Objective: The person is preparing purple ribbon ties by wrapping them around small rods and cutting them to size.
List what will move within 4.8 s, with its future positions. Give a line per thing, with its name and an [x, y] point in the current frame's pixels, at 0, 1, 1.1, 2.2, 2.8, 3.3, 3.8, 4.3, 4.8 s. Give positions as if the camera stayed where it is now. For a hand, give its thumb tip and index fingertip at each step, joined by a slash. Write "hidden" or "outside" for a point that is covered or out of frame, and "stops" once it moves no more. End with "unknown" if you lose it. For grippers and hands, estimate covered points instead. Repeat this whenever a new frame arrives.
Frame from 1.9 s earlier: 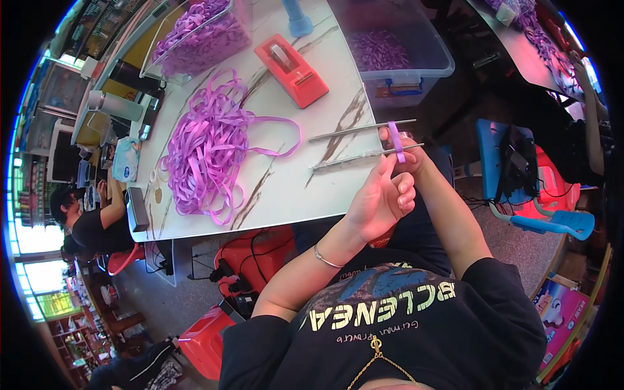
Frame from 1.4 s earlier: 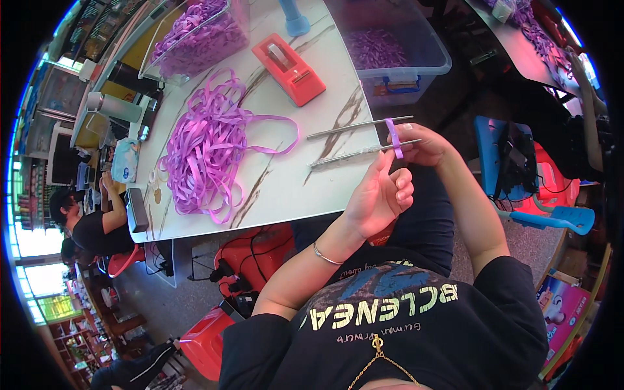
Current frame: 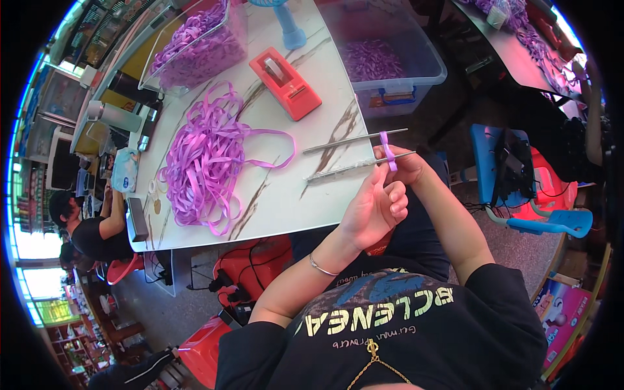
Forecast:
purple ribbon: [388, 152] [385, 139] [386, 140] [390, 151] [388, 152] [390, 150] [449, 134] [383, 210] [364, 215]
left hand: [376, 165]/[399, 163] [360, 161]/[403, 164] [360, 161]/[404, 162] [362, 162]/[399, 162] [362, 162]/[399, 161] [364, 160]/[402, 157] outside [392, 243]/[391, 213] [354, 227]/[354, 216]
right hand: [381, 149]/[374, 155] [373, 155]/[399, 142] [375, 149]/[397, 141] [389, 144]/[388, 152] [385, 146]/[374, 153] [388, 128]/[380, 147] [449, 121]/[442, 130] [398, 212]/[391, 196] [375, 238]/[369, 208]

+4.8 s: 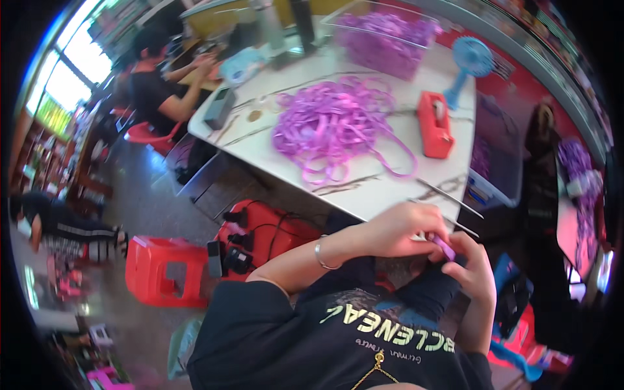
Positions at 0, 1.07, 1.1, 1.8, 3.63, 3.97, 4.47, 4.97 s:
purple ribbon: hidden hidden hidden hidden [382, 147] [374, 118] [293, 131] [255, 129]
left hand: [433, 250]/[441, 242] [370, 131]/[374, 128] [372, 127]/[375, 123] outside [367, 144]/[370, 140] [298, 77]/[304, 78] [188, 78]/[194, 81] [240, 66]/[251, 67]
right hand: [438, 267]/[444, 246] [399, 229]/[397, 223] [399, 228]/[397, 222] [401, 224]/[402, 221] [395, 148]/[391, 149] [430, 137]/[423, 137] [424, 142]/[424, 137] [315, 175]/[310, 161]

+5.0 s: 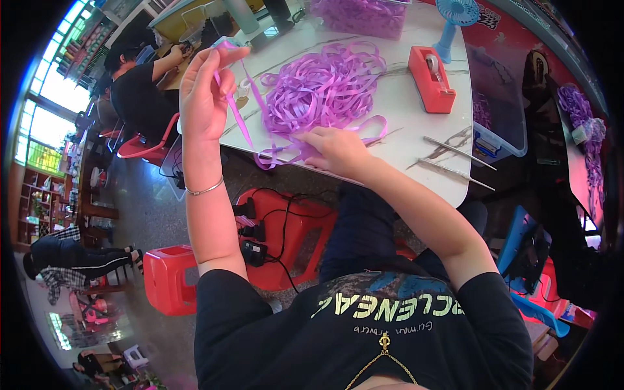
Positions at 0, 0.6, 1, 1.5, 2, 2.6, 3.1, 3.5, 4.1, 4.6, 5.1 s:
purple ribbon: [239, 115] [178, 148] [363, 178] [441, 206] [481, 213] [491, 203] [478, 212] [479, 223] [463, 225] [482, 216] [481, 169]
left hand: [209, 54]/[220, 52] [115, 146]/[124, 139] [333, 159]/[342, 155] [360, 176]/[363, 174] [471, 220]/[474, 220] [485, 205]/[488, 210] [471, 172]/[472, 186] [443, 204]/[438, 214] [462, 219]/[452, 225] [481, 188]/[481, 188] [477, 154]/[479, 149]
right hand: [313, 152]/[305, 138] [364, 84]/[371, 78] [381, 213]/[361, 200] [500, 215]/[488, 214] [480, 216]/[481, 209] [478, 223]/[474, 210] [466, 262]/[468, 258] [505, 246]/[517, 233] [476, 223]/[459, 234] [502, 214]/[494, 218] [483, 177]/[475, 177]

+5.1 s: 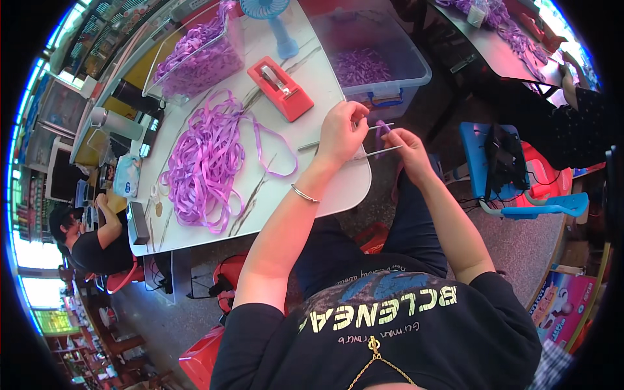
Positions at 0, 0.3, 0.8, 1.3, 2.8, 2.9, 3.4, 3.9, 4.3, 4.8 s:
purple ribbon: [383, 130] [374, 133] [381, 154] [388, 205] [369, 133] [381, 150] [387, 179] [374, 121] [372, 135] [376, 146]
left hand: [365, 121]/[365, 115] [366, 125]/[366, 121] [371, 125]/[363, 125] [369, 121]/[363, 122] [362, 123]/[360, 127] [366, 124]/[364, 126] [368, 127]/[367, 128] [362, 122]/[362, 131] [359, 117]/[358, 123] [372, 135]/[366, 130]
right hand: [390, 136]/[382, 140] [380, 141]/[372, 145] [389, 180]/[382, 183] [401, 281]/[398, 278] [352, 89]/[354, 101] [360, 115]/[359, 125] [404, 228]/[397, 228] [382, 84]/[368, 87] [367, 105]/[359, 112] [376, 159]/[373, 160]

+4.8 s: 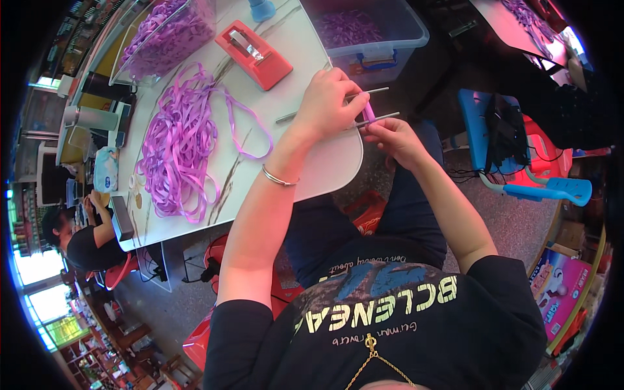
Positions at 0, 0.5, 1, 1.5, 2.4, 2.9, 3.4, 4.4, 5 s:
purple ribbon: [369, 112] [368, 106] [368, 110] [366, 108] [360, 114] [375, 109] [374, 107] [373, 108] [376, 125]
left hand: [364, 100]/[357, 94] [354, 121]/[367, 115] [351, 136]/[371, 136] [343, 125]/[381, 126] [335, 127]/[368, 132] [355, 119]/[387, 124] [355, 115]/[395, 115] [344, 119]/[389, 118] [346, 120]/[383, 126]
right hand: [368, 127]/[365, 128] [376, 127]/[373, 129] [378, 131]/[372, 139] [376, 130]/[369, 136] [338, 59]/[328, 62] [271, 32]/[279, 38] [360, 83]/[360, 88] [257, 42]/[262, 46] [274, 67]/[283, 73]

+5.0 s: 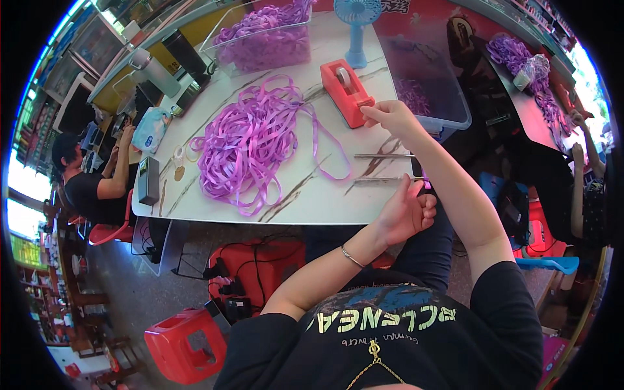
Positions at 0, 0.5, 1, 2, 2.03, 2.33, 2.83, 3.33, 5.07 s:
purple ribbon: [426, 182] [424, 170] stops
right hand: [362, 112]/[365, 119] [397, 138]/[401, 143] [422, 168]/[429, 169] [420, 166]/[402, 164] [421, 167]/[404, 167] [418, 169]/[410, 173] [439, 151]/[425, 171] [424, 170]/[420, 177] [426, 168]/[423, 174]

